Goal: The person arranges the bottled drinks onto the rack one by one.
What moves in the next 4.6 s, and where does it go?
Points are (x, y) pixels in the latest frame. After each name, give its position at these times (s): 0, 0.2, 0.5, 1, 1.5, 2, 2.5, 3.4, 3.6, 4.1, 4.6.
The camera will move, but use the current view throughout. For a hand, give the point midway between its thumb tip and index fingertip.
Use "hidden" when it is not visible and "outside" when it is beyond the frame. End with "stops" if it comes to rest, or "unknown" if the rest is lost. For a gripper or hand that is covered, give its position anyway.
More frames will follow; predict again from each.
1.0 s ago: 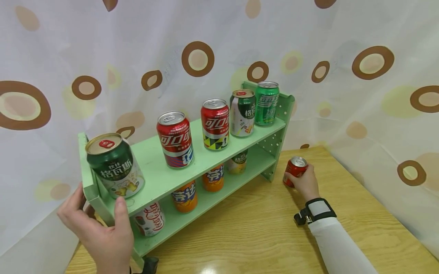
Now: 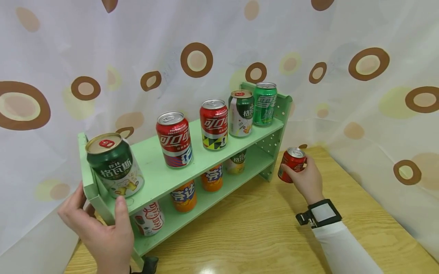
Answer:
red Coca-Cola can: (291, 165) (287, 163) (283, 161) (277, 159) (273, 154) (266, 154) (262, 151) (258, 149) stops
right hand: (295, 159) (291, 157) (285, 155) (280, 153) (276, 149) (268, 148) (265, 146) (260, 142) (260, 142) (260, 142) (265, 147)

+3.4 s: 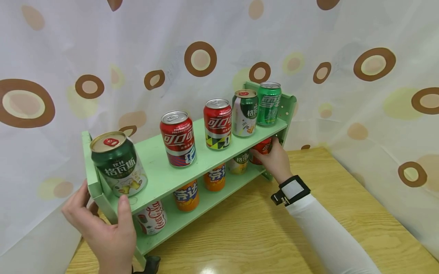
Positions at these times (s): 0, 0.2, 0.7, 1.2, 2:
right hand: (263, 143) (263, 142) (263, 142) (268, 147) (273, 171)

